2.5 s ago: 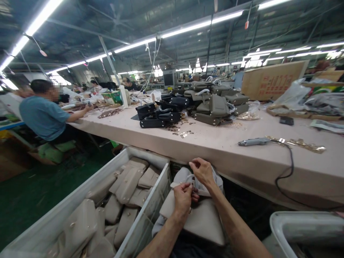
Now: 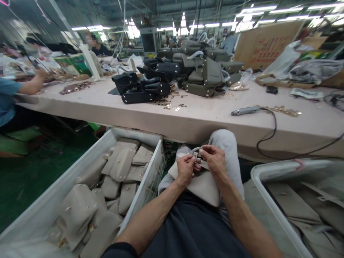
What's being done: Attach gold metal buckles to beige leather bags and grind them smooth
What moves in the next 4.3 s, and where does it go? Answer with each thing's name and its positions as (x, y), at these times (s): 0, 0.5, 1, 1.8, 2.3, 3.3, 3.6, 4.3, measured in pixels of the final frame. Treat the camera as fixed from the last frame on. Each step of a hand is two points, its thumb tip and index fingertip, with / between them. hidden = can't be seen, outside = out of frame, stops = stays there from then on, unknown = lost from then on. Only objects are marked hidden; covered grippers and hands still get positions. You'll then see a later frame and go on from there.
beige leather bag: (200, 183) (197, 177) (194, 170) (201, 163) (199, 161) stops
left hand: (199, 156)/(199, 157) (197, 154)/(197, 156) (194, 151)/(196, 152) (202, 150)/(204, 150) (203, 150)/(203, 147) (198, 150)/(201, 148) stops
right hand: (201, 149)/(202, 148) (201, 149)/(202, 149) (195, 146)/(195, 147) (201, 145)/(201, 146) (199, 143)/(200, 146) stops

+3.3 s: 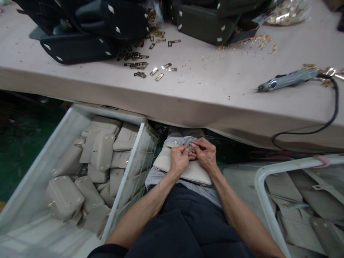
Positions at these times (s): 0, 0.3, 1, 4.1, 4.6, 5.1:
beige leather bag: (188, 169) (188, 169) (188, 170) (191, 170) (191, 164) (192, 161)
gray corded rotary tool: (288, 80) (288, 80) (288, 80) (267, 67) (257, 57) (257, 56)
left hand: (190, 149)/(194, 145) (191, 148)/(194, 145) (191, 148)/(192, 146) (190, 151)/(190, 151) (188, 148)/(188, 149) (189, 145)/(188, 147)
right hand: (194, 144)/(190, 142) (194, 145)/(190, 142) (193, 145)/(191, 144) (295, 49)/(289, 50) (267, 39)/(273, 42) (264, 40)/(270, 44)

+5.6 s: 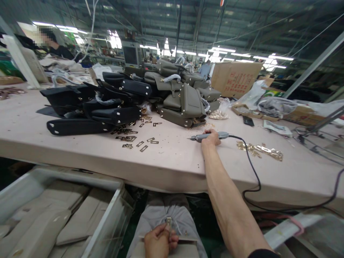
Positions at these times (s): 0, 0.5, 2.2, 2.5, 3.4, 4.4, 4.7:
beige leather bag: (176, 249) (176, 252) outside outside outside outside outside
gold metal buckle: (169, 224) (169, 224) (168, 229) (170, 233) (171, 234) (175, 243) (175, 244)
gray corded rotary tool: (210, 136) (210, 136) (226, 159) (217, 212) (198, 227) (191, 221) (193, 226)
left hand: (173, 220)/(171, 225) (172, 224)/(170, 224) (172, 228)/(173, 233) (173, 233)/(174, 235) (172, 235)/(174, 237) (176, 247)/(180, 251) (177, 247)/(180, 250)
right hand: (210, 131)/(214, 132) (210, 130)/(214, 132) (228, 150)/(231, 154) (212, 200)/(216, 199) (185, 212)/(190, 212) (171, 221)/(178, 217) (173, 221)/(180, 220)

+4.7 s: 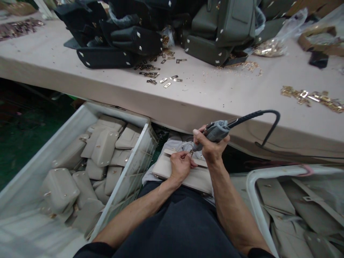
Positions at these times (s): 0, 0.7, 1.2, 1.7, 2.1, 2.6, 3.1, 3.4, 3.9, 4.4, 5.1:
beige leather bag: (187, 172) (185, 168) (187, 163) (188, 157) (189, 157) (189, 158) stops
gold metal buckle: (191, 153) (190, 149) (188, 147) stops
gray corded rotary tool: (212, 135) (282, 89) (251, 71) (243, 70) stops
left hand: (192, 154)/(195, 156) (192, 149)/(192, 150) (191, 147)/(190, 149) stops
right hand: (195, 130)/(200, 132) (293, 70)/(296, 72) (253, 61)/(258, 63) (246, 59)/(249, 62) (245, 60)/(249, 61) (244, 61)/(250, 63) (247, 59)/(250, 63) (248, 57)/(249, 61) (244, 57)/(247, 63) (243, 58)/(246, 64) (241, 62)/(247, 64)

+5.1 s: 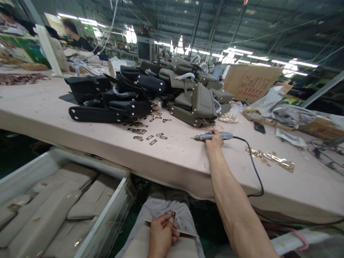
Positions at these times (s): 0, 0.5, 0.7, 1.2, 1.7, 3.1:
beige leather bag: (173, 244) (173, 245) (173, 245) (172, 245) outside outside
gold metal buckle: (173, 214) (173, 214) (173, 214) (173, 215) (172, 219) (172, 222)
gray corded rotary tool: (214, 136) (214, 136) (214, 136) (219, 139) (211, 204) (189, 228)
left hand: (175, 215)/(175, 217) (175, 215)/(174, 217) (175, 215)/(173, 217) (175, 216)/(176, 216) (176, 224)/(177, 222) (177, 223)/(178, 225)
right hand: (213, 130)/(217, 132) (213, 130)/(218, 133) (214, 130)/(218, 133) (220, 128)/(223, 132) (204, 189)/(209, 192) (169, 224)/(173, 224)

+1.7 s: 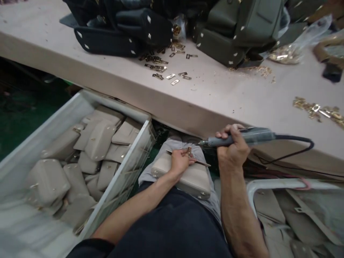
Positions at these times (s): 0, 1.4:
gray corded rotary tool: (239, 138) (210, 153)
right hand: (235, 125)/(239, 129) (191, 149)/(195, 150)

